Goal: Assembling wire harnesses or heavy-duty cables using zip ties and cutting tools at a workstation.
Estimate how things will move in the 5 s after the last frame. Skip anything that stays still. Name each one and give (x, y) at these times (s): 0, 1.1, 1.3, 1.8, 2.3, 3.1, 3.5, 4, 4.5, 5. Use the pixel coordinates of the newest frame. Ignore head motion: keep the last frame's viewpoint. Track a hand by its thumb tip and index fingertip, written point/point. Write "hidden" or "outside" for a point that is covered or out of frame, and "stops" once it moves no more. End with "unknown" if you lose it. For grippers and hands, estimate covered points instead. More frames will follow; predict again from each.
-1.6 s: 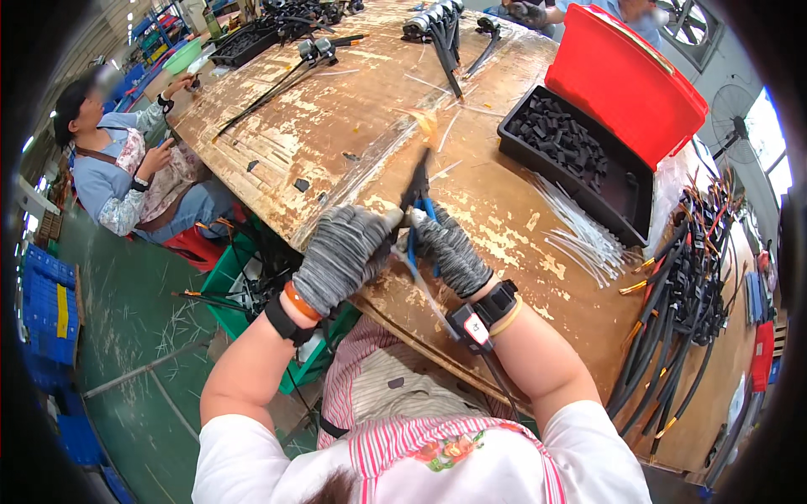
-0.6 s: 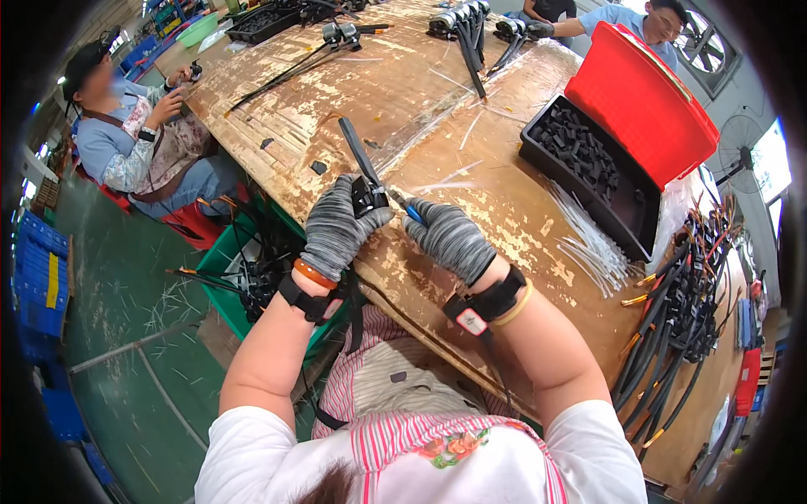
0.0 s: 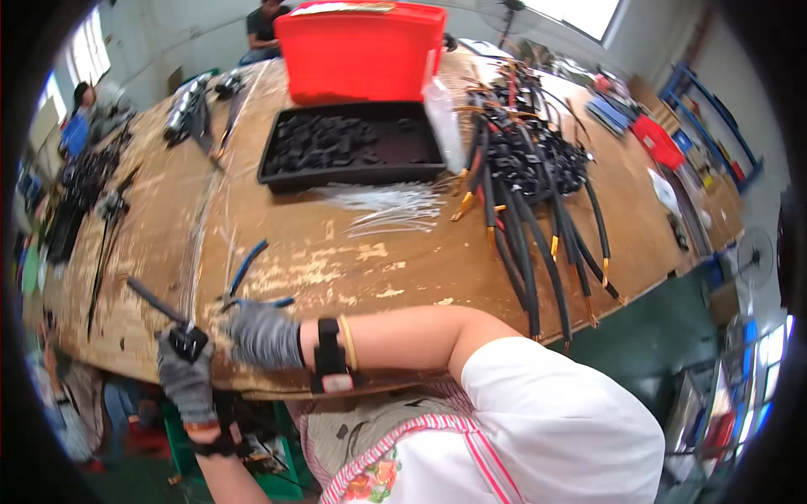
black wire harness with switch: (187, 340) (635, 167) (617, 184) (590, 164) (584, 167) hidden hidden hidden hidden hidden
black wire harness with switch: hidden hidden hidden hidden hidden hidden hidden (267, 433) (283, 431) (247, 437)
left hand: (206, 348)/(179, 331) (323, 340)/(310, 325) (331, 338)/(321, 325) (330, 348)/(318, 337) (333, 345)/(323, 333) (345, 344)/(331, 331) (258, 417)/(250, 417) (278, 429)/(268, 432) (286, 430)/(284, 434) (248, 433)/(240, 435)
right hand: (236, 356)/(232, 337) (629, 167)/(625, 173) (620, 184)/(618, 185) (577, 163)/(572, 167) (585, 180)/(583, 172) (470, 182)/(457, 156) (307, 398)/(269, 380) (308, 394)/(270, 371) unknown

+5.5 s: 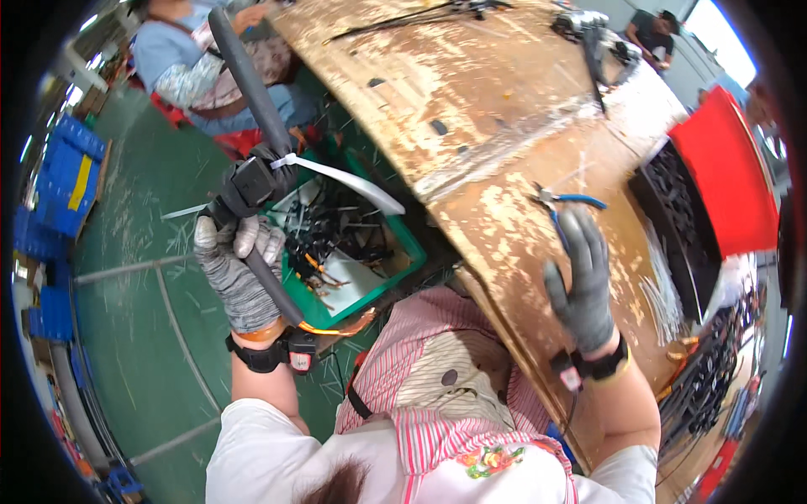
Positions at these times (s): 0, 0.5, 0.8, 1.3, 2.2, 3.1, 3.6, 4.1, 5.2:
blue-handled cutting pliers: (557, 204) (557, 204) (552, 191) (542, 182) (531, 186) (583, 219) (557, 204) (556, 196) (583, 192)
black wire harness with switch: (252, 184) (472, 158) (473, 160) (475, 159) (477, 159) (536, 183) (531, 184) (530, 182) (540, 181)
left hand: (205, 223)/(237, 198) (428, 149)/(440, 168) (432, 150)/(456, 163) (435, 152)/(460, 159) (437, 154)/(455, 170) (542, 221)/(543, 211) (553, 223)/(555, 207) (544, 214)/(553, 199) (543, 225)/(544, 212)
right hand: (542, 265)/(563, 215) (554, 244)/(570, 184) (557, 217)/(567, 194) (539, 215)/(557, 177) (528, 199)/(530, 194) (582, 241)/(598, 194) (568, 222)/(570, 166) (577, 209)/(572, 156) (581, 213)/(597, 190)

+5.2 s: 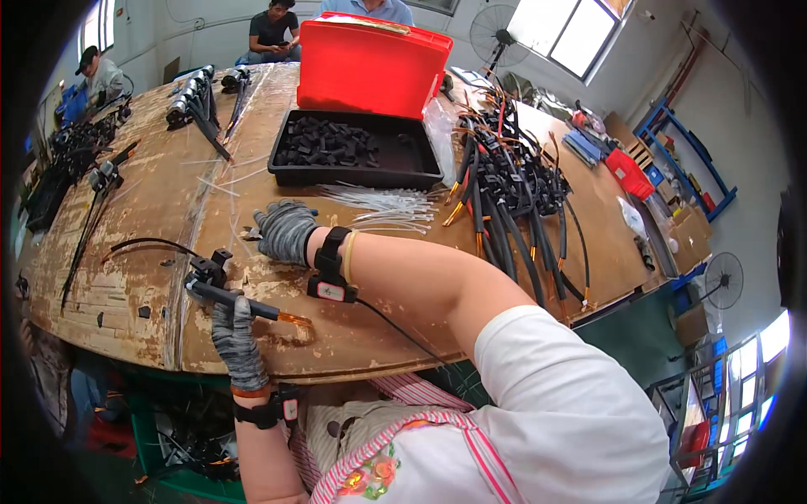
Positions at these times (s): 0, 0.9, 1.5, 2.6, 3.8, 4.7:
blue-handled cutting pliers: (255, 234) (265, 236) (273, 237) stops
black wire harness with switch: (209, 277) (293, 389) (539, 149) (543, 196) (543, 198) hidden
left hand: (237, 299)/(235, 288) (321, 443)/(233, 340) (292, 317)/(298, 321) (304, 325)/(295, 325) (312, 323)/(302, 321) (285, 355)/(271, 346)
right hand: (265, 249)/(264, 220) (305, 288)/(261, 276) (586, 159)/(588, 151) (539, 194)/(537, 193) (541, 202)/(538, 187) (347, 337)/(311, 317)

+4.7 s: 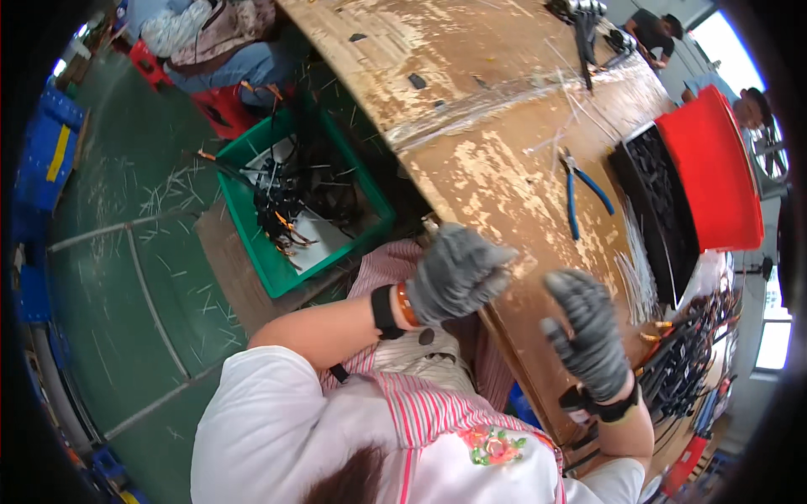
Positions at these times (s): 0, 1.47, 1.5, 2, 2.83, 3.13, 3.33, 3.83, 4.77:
bundle of black zip-tied wire harnesses: (284, 183) (307, 165) (308, 166) (262, 191) (166, 139) outside outside (459, 21) (463, 40)
left hand: (500, 269)/(503, 250) (333, 171)/(330, 155) (337, 172)/(333, 156) (266, 171)/(272, 188) unknown
right hand: (553, 325)/(558, 281) (457, 276)/(444, 245) (456, 274)/(444, 244) (447, 254)/(437, 219) (484, 231)/(484, 201) (464, 237)/(461, 208) (470, 229)/(461, 208) (461, 224)/(451, 217) (466, 226)/(458, 211)

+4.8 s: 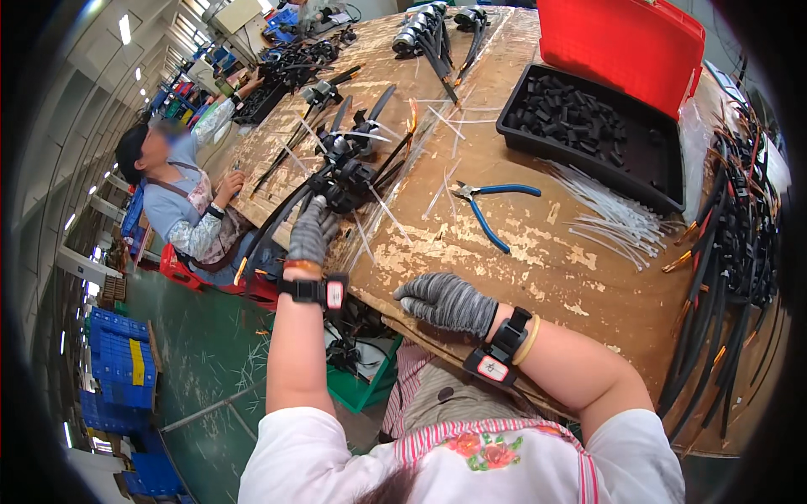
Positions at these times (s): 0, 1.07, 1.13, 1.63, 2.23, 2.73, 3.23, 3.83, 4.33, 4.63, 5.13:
blue-handled cutting pliers: (480, 203) (480, 203) (480, 203) (480, 203) (478, 196) (441, 209) (414, 215) (419, 209) (442, 222) (445, 234) (408, 260)
black wire harness with switch: hidden (367, 201) (373, 200) (373, 209) (374, 216) (373, 216) (372, 216) (377, 214) (410, 239) (396, 249) (379, 295)
left hand: (319, 199)/(323, 196) (379, 221)/(363, 187) (379, 213)/(366, 184) (381, 211)/(369, 192) (383, 215)/(371, 210) (386, 216)/(372, 207) (386, 214)/(370, 209) (390, 219)/(371, 207) (395, 245)/(398, 218) (375, 266)/(377, 234) (373, 280)/(391, 285)
right hand: (407, 305)/(401, 296) (410, 299)/(403, 292) (411, 297)/(404, 290) (412, 291)/(405, 284) (495, 222)/(506, 169) (453, 233)/(463, 203) (423, 240)/(428, 199) (415, 224)/(420, 221) (430, 228)/(423, 219) (437, 231)/(426, 223) (419, 280)/(399, 272)

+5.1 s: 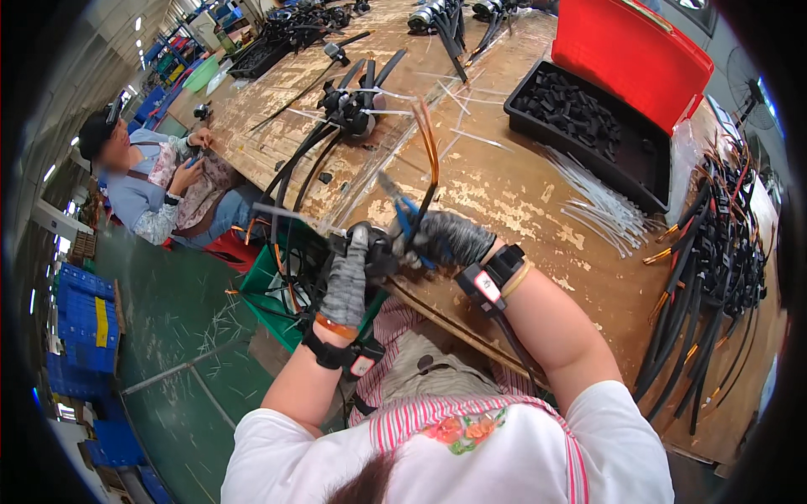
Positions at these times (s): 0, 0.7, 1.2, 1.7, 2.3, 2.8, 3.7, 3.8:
blue-handled cutting pliers: (406, 217) (450, 197) (412, 202) (418, 203) (457, 183) (471, 187) stops
black wire harness with switch: (372, 249) (376, 230) (376, 232) (381, 227) (371, 224) (334, 206) (758, 263) (755, 321)
left hand: (367, 235)/(382, 243) (394, 235)/(385, 225) (401, 237)/(388, 226) (404, 234)/(392, 222) (396, 231)/(386, 223) (308, 200)/(327, 188) (668, 323)/(697, 259) (684, 354)/(714, 306)
right hand: (417, 236)/(395, 228) (471, 205)/(451, 175) (432, 208)/(409, 181) (423, 212)/(417, 192) (471, 201)/(480, 189) (477, 202)/(481, 163) (737, 298)/(725, 218) (758, 289)/(733, 228)

